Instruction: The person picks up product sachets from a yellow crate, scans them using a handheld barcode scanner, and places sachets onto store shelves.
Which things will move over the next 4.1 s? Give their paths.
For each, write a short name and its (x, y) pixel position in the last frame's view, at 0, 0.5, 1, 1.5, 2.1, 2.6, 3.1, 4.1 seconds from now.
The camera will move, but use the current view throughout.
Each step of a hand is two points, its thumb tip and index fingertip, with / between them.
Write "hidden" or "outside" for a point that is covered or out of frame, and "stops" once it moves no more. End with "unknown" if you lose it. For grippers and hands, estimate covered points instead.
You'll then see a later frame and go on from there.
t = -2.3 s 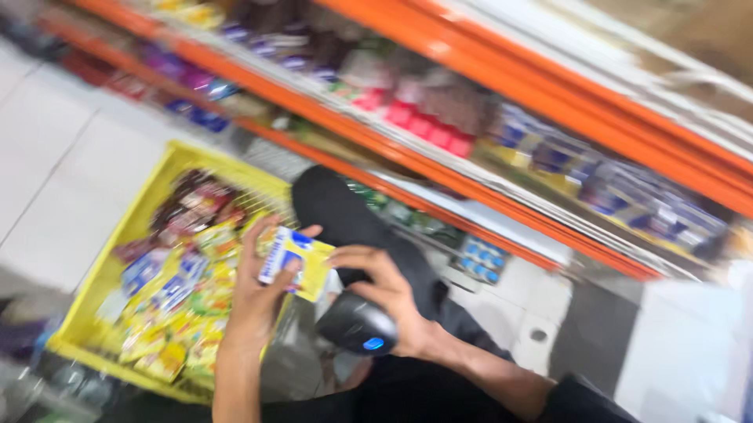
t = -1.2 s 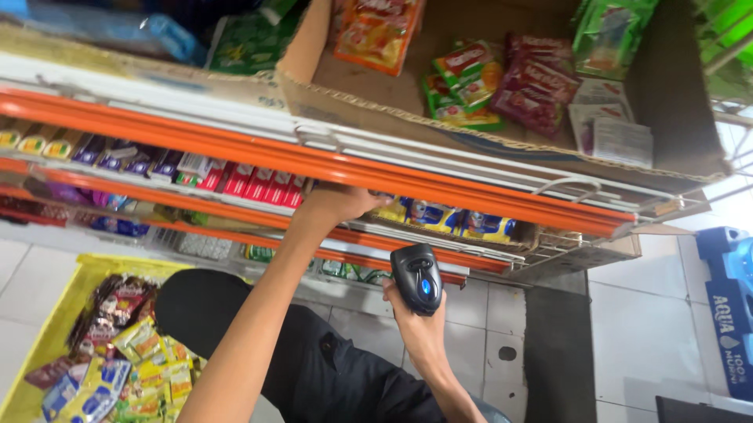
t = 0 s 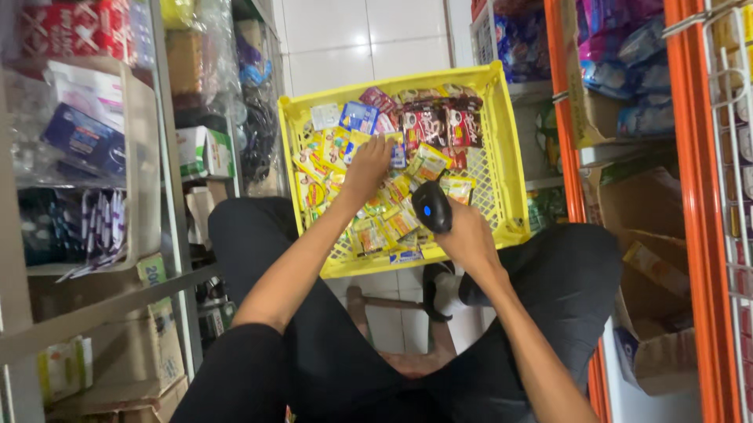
black barcode scanner: (432, 207) (446, 193) (451, 190) (471, 174) (444, 219) outside outside (501, 256)
blue and yellow Indomilk sachet: (394, 150) (420, 140) (422, 140) (431, 184) (540, 313) outside hidden hidden
left hand: (380, 164)/(391, 136) (414, 137)/(412, 132) (417, 135)/(410, 122) (424, 181)/(425, 172) (421, 193)/(444, 195) outside outside (385, 191)/(397, 178)
right hand: (442, 224)/(439, 205) (444, 208)/(448, 202) (454, 208)/(459, 197) (431, 197)/(452, 184) (434, 239)/(455, 213) outside outside (477, 267)/(485, 260)

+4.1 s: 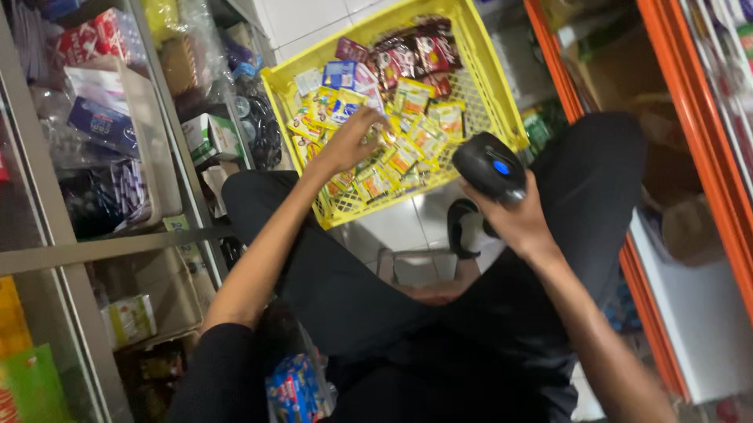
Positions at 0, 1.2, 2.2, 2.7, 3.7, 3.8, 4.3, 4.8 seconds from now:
black barcode scanner: (489, 168) (398, 128) outside (743, 416) outside outside (447, 257) (412, 160)
blue and yellow Indomilk sachet: (345, 109) (351, 87) outside outside outside outside stops
blue and yellow Indomilk sachet: (340, 76) (340, 76) (340, 76) (340, 76) (340, 76) (340, 76) (340, 76) (347, 96)
left hand: (379, 143)/(388, 128) (352, 99)/(348, 83) outside outside outside outside (347, 178)/(344, 163) (357, 120)/(355, 90)
right hand: (468, 183)/(476, 177) (399, 143)/(401, 136) (738, 394)/(752, 391) (675, 393)/(692, 400) outside (627, 415)/(643, 417) (444, 291)/(443, 262) (402, 181)/(404, 186)

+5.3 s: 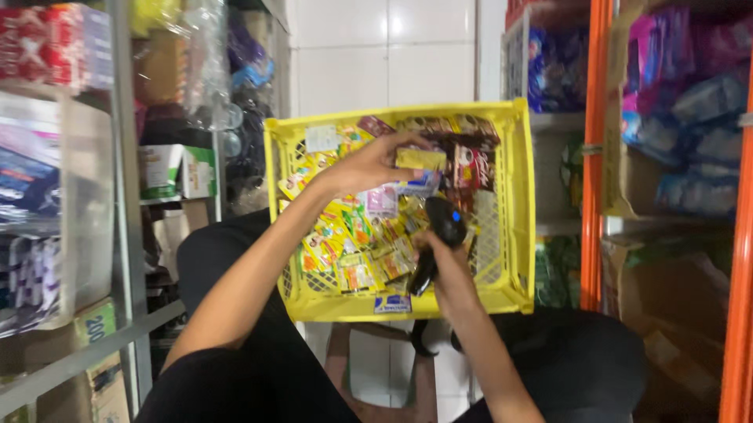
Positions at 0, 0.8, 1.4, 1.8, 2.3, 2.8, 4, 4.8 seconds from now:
black barcode scanner: (444, 222) (462, 221) (470, 226) (510, 209) outside outside outside (410, 323)
blue and yellow Indomilk sachet: (419, 170) (389, 186) (397, 218) (451, 223) outside outside hidden hidden
purple MariMas sachet: (381, 200) (381, 200) (381, 200) (381, 200) (381, 200) (381, 200) (381, 200) (389, 169)
left hand: (410, 179)/(424, 155) (395, 129)/(441, 151) (419, 192)/(443, 200) (440, 222)/(451, 185) outside outside outside (377, 212)/(398, 185)
right hand: (423, 237)/(421, 235) (436, 232)/(445, 242) (444, 235)/(446, 235) (463, 223)/(485, 216) outside outside outside (399, 344)/(407, 325)

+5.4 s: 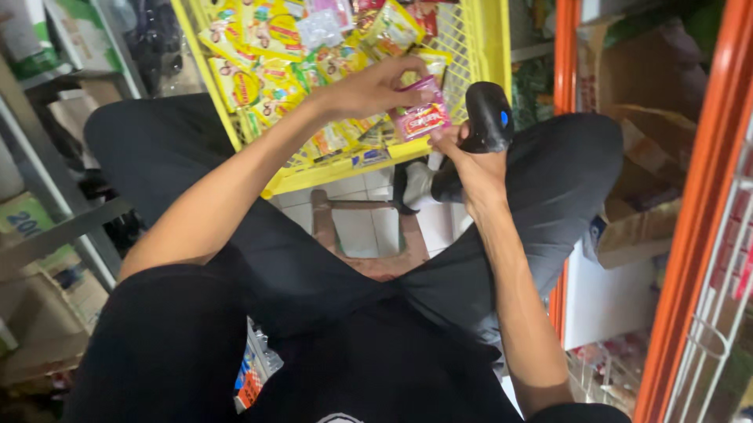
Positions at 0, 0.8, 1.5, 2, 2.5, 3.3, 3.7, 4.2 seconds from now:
black barcode scanner: (487, 116) (478, 108) (418, 143) (462, 138) (561, 156) outside outside outside
purple MariMas sachet: (420, 108) (428, 143) (393, 78) (405, 109) (470, 156) outside outside hidden
left hand: (429, 98)/(431, 87) (431, 149)/(434, 124) (385, 76)/(398, 71) (393, 86)/(405, 98) (476, 122)/(476, 160) outside outside unknown
right hand: (435, 135)/(457, 132) (440, 138)/(450, 121) (400, 161)/(403, 151) (431, 151)/(442, 157) (514, 187)/(527, 161) outside outside outside

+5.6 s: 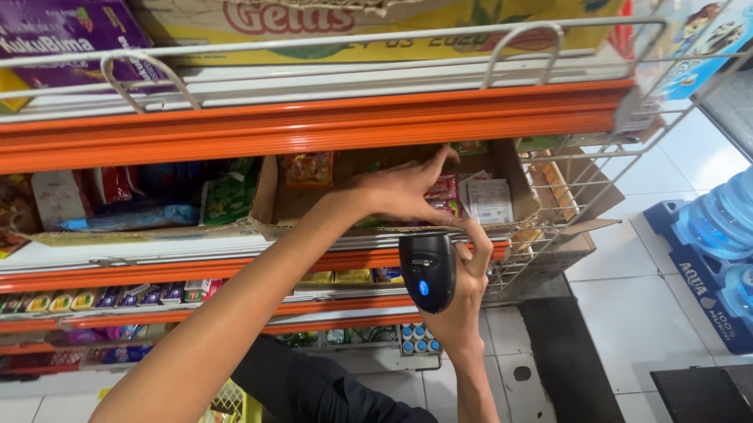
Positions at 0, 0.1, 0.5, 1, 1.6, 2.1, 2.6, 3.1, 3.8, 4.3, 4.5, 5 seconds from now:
black barcode scanner: (427, 270) (429, 273) (420, 276) (418, 280) (418, 250) (421, 250) (424, 254) (427, 254) (432, 244) (351, 359) (256, 374) outside
purple MariMas sachet: (441, 194) (441, 196) (426, 215) (427, 184) (427, 184) (427, 184) (427, 184) (427, 184) (427, 184) hidden hidden hidden
white-backed sachet stack: (487, 199) (487, 199) (487, 199) (477, 177) (478, 152) (483, 175) (477, 168) (477, 168) (477, 168) hidden hidden hidden
green MariMas sachet stack: (370, 193) (370, 193) (370, 193) (370, 193) (370, 193) (370, 193) (371, 185) (370, 185) (361, 179) hidden hidden hidden
left hand: (458, 225)/(453, 160) (466, 227)/(447, 149) (470, 211)/(473, 153) (459, 173)/(452, 150) (475, 160)/(480, 126) (478, 178)/(490, 143) (383, 206)/(378, 140) (390, 215)/(392, 140) (396, 191)/(391, 140) (262, 264)/(232, 240) (213, 381)/(205, 378) outside
right hand: (415, 266)/(419, 246) (418, 267)/(421, 247) (409, 267)/(415, 248) (409, 267)/(414, 252) (403, 250)/(411, 230) (406, 249)/(413, 230) (405, 246)/(409, 233) (408, 240)/(410, 230) (405, 240)/(411, 227) (313, 369)/(316, 347) (251, 409)/(259, 402) outside

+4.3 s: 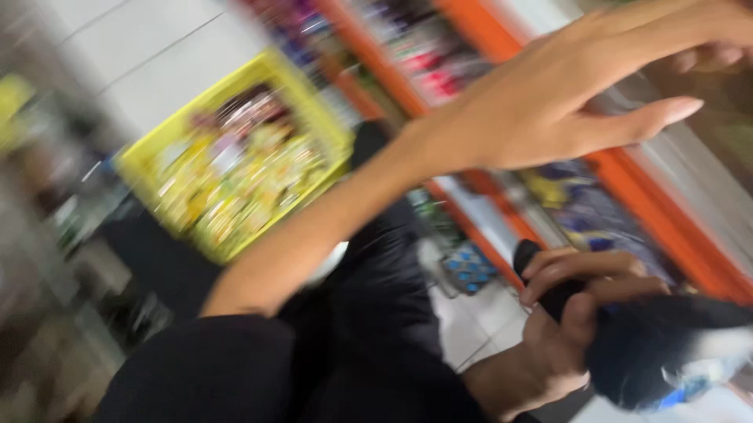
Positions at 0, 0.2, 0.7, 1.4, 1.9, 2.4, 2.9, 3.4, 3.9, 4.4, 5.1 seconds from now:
black barcode scanner: (659, 350) (424, 180) (345, 195) (354, 212) (363, 183) (362, 168) (350, 184) (345, 188) (363, 171) (438, 191) outside
green and yellow MariMas sachet: hidden hidden hidden hidden (307, 144) (333, 169) (316, 165) (316, 169) (329, 177) (396, 183) outside
left hand: (672, 136)/(723, 73) (375, 135)/(373, 125) (315, 194)/(309, 188) (277, 174)/(270, 167) (301, 153)/(298, 144) (326, 179)/(329, 162) (321, 171)/(315, 146) (321, 174)/(314, 153) (333, 188)/(333, 163) (406, 191)/(397, 162) outside
right hand: (586, 293)/(604, 278) (391, 195)/(399, 198) (334, 210)/(345, 218) (343, 223)/(351, 225) (353, 184)/(345, 185) (345, 176)/(345, 172) (335, 194)/(340, 196) (331, 198)/(339, 203) (344, 179)/(355, 183) (416, 189)/(422, 183) outside

